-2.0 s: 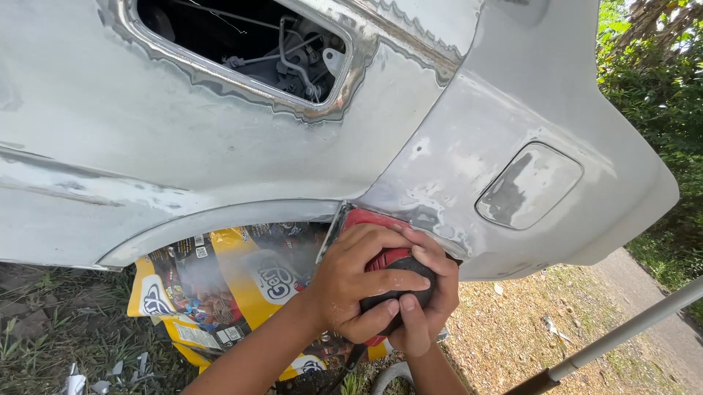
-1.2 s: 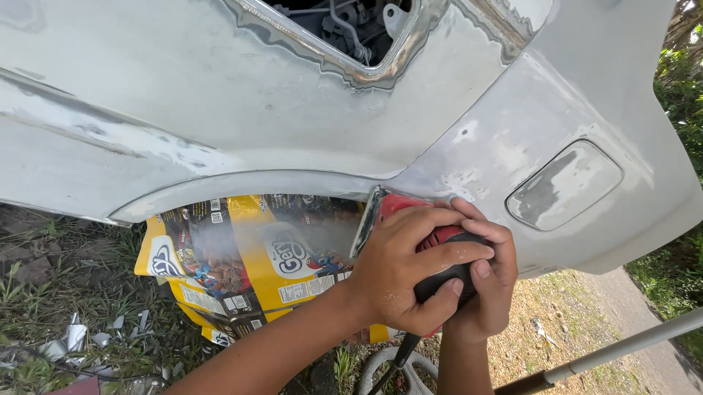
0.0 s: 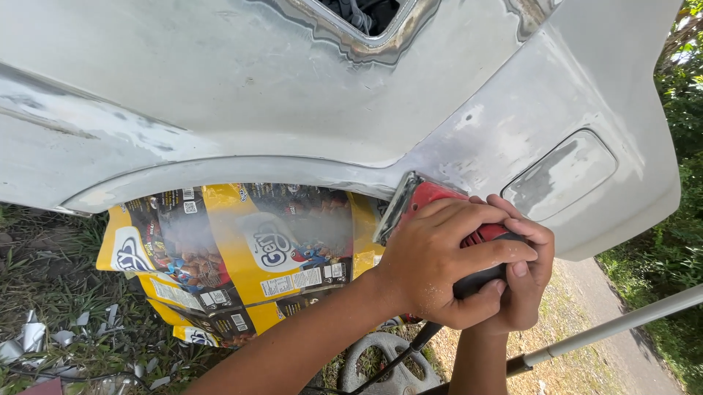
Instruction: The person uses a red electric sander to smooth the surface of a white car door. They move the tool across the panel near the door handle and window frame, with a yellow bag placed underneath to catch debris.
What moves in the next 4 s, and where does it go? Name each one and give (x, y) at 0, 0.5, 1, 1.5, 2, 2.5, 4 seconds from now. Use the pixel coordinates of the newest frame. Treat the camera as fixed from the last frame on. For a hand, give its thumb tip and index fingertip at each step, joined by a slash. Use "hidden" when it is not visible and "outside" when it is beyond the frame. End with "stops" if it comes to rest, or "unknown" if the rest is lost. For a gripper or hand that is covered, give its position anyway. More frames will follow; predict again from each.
red and black electric sander: (456, 236) (447, 241) (428, 248) (450, 244) (425, 246) stops
left hand: (499, 278)/(523, 253) (473, 282)/(508, 259) (445, 289)/(475, 265) (477, 284)/(509, 265) (455, 287)/(488, 263) (462, 289)/(489, 259) (457, 284)/(488, 261)
right hand: (514, 263)/(509, 226) (488, 268)/(481, 230) (454, 271)/(451, 230) (496, 269)/(491, 231) (469, 269)/(462, 231) (475, 277)/(465, 230) (463, 269)/(464, 231)

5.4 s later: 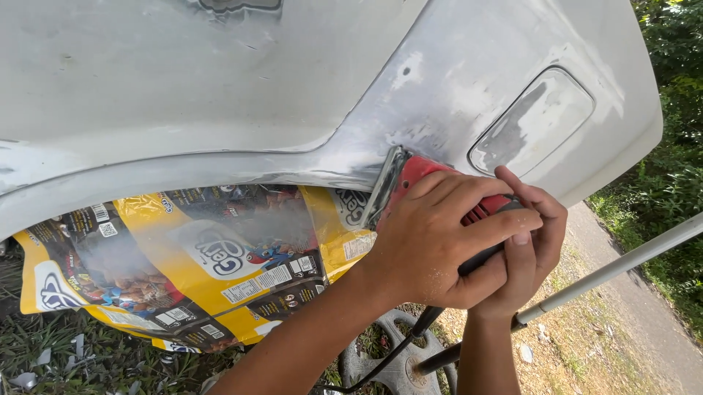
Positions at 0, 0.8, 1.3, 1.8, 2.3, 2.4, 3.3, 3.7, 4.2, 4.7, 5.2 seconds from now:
red and black electric sander: (456, 211) (420, 240) (376, 243) (368, 233) (372, 215) (376, 219) (369, 219) (357, 235) (369, 234) stops
left hand: (505, 245)/(538, 219) (474, 261)/(517, 249) (472, 239)/(496, 194) (481, 230)/(504, 179) (483, 219)/(506, 166) (489, 221)/(509, 164) (465, 219)/(508, 165) (461, 216)/(496, 166) (473, 225)/(508, 179) (472, 230)/(529, 193) (476, 222)/(532, 194)
right hand: (519, 225)/(518, 192) (395, 286)/(482, 198) (369, 280)/(447, 184) (372, 274)/(454, 179) (379, 264)/(453, 173) (375, 261)/(449, 170) (372, 265)/(450, 175) (368, 281)/(436, 181) (379, 278)/(449, 190) (358, 287)/(444, 181) (368, 281)/(438, 188)

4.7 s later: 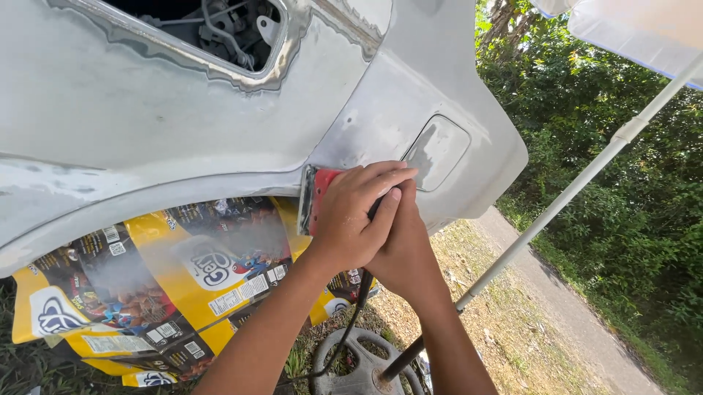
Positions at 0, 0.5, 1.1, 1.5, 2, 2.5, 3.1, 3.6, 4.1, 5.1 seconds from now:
red and black electric sander: (346, 206) (347, 205) (349, 199) (333, 215) (358, 195) (338, 208) (340, 206) (356, 202) (340, 209) (348, 200)
left hand: (394, 192)/(417, 173) (395, 186)/(417, 172) (397, 180)/(418, 167) (376, 199)/(398, 184) (400, 177)/(419, 163) (382, 189)/(403, 172) (381, 192)/(404, 179) (398, 186)/(419, 173) (381, 193)/(402, 180) (390, 181)/(412, 168)
right hand: (343, 230)/(380, 174) (347, 229)/(378, 179) (346, 227)/(385, 173) (329, 244)/(367, 184) (357, 224)/(393, 174) (337, 232)/(372, 175) (340, 230)/(374, 180) (357, 222)/(390, 183) (343, 232)/(374, 188) (348, 223)/(382, 180)

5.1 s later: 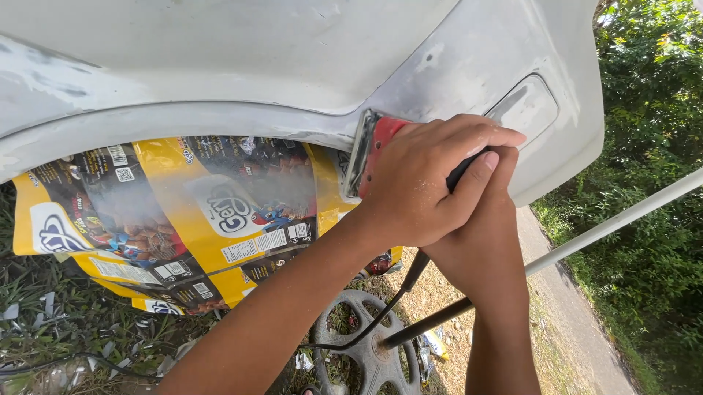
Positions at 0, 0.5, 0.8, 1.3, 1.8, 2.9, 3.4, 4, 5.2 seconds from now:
red and black electric sander: (415, 170) (424, 189) (443, 193) (413, 173) (422, 169) (418, 168) (414, 165) (451, 161) (513, 179)
left hand: (490, 154)/(522, 140) (493, 190)/(519, 186) (515, 198)/(530, 182) (483, 171)/(511, 167) (491, 166)/(521, 165) (487, 168)/(517, 162) (480, 167)/(510, 164) (505, 166)/(528, 164) (541, 192)/(552, 176)
right hand: (407, 199)/(467, 150) (420, 219)/(473, 185) (432, 212)/(486, 178) (400, 212)/(459, 154) (410, 192)/(474, 150) (405, 195)/(475, 146) (400, 204)/(469, 149) (476, 199)/(477, 152) (532, 204)/(507, 166)

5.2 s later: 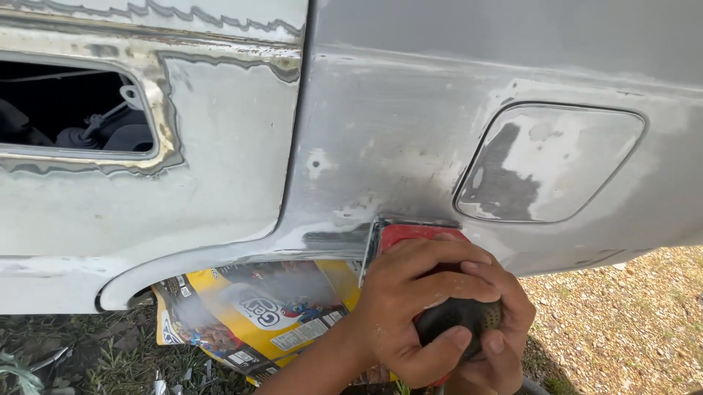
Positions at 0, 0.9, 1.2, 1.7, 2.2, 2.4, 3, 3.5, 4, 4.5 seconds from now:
red and black electric sander: (442, 296) (494, 319) (449, 328) (432, 309) (489, 253) (527, 214) (546, 212) (539, 210) (495, 200) (483, 211)
left hand: (464, 326)/(494, 294) (554, 382)/(561, 307) (479, 359)/(493, 312) (434, 338)/(450, 285) (541, 273)/(553, 273) (594, 187)/(546, 205) (567, 150)/(550, 197) (561, 166)/(552, 207) (478, 144)/(464, 183) (563, 125)/(557, 155)
right hand: (492, 332)/(469, 262) (544, 329)/(518, 269) (509, 332)/(489, 287) (405, 356)/(462, 267) (447, 313)/(504, 234) (503, 291)/(549, 182) (518, 311)/(550, 176) (493, 302)/(555, 191) (474, 299)/(525, 182) (424, 311)/(464, 185)

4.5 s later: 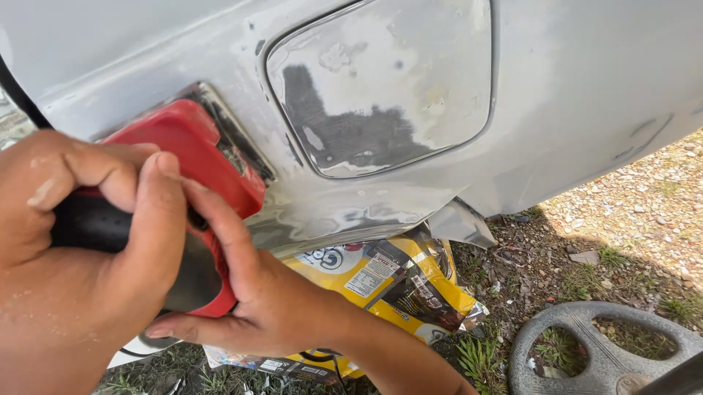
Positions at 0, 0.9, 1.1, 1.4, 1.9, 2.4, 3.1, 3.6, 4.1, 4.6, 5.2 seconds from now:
red and black electric sander: (170, 208) (221, 191) (188, 210) (196, 211) (159, 235) (242, 187) (241, 194) (146, 250) (149, 260) (197, 240) (165, 254)
left hand: (270, 55)/(243, 103) (213, 109)/(192, 183) (182, 144)/(160, 212) (189, 150)/(171, 209) (142, 179)/(125, 246) (259, 117)/(226, 180) (283, 115)/(238, 169) (117, 203)/(116, 237) (128, 232)/(129, 260) (145, 245)/(130, 283) (124, 262)/(110, 290)
right hand: (161, 333)/(187, 179) (198, 322)/(243, 148) (173, 346)/(209, 176) (181, 338)/(218, 179) (150, 368)/(183, 205) (208, 316)/(290, 133) (225, 305)/(317, 137) (147, 376)/(171, 209) (149, 385)/(176, 219) (241, 305)/(279, 198) (208, 313)/(257, 204)

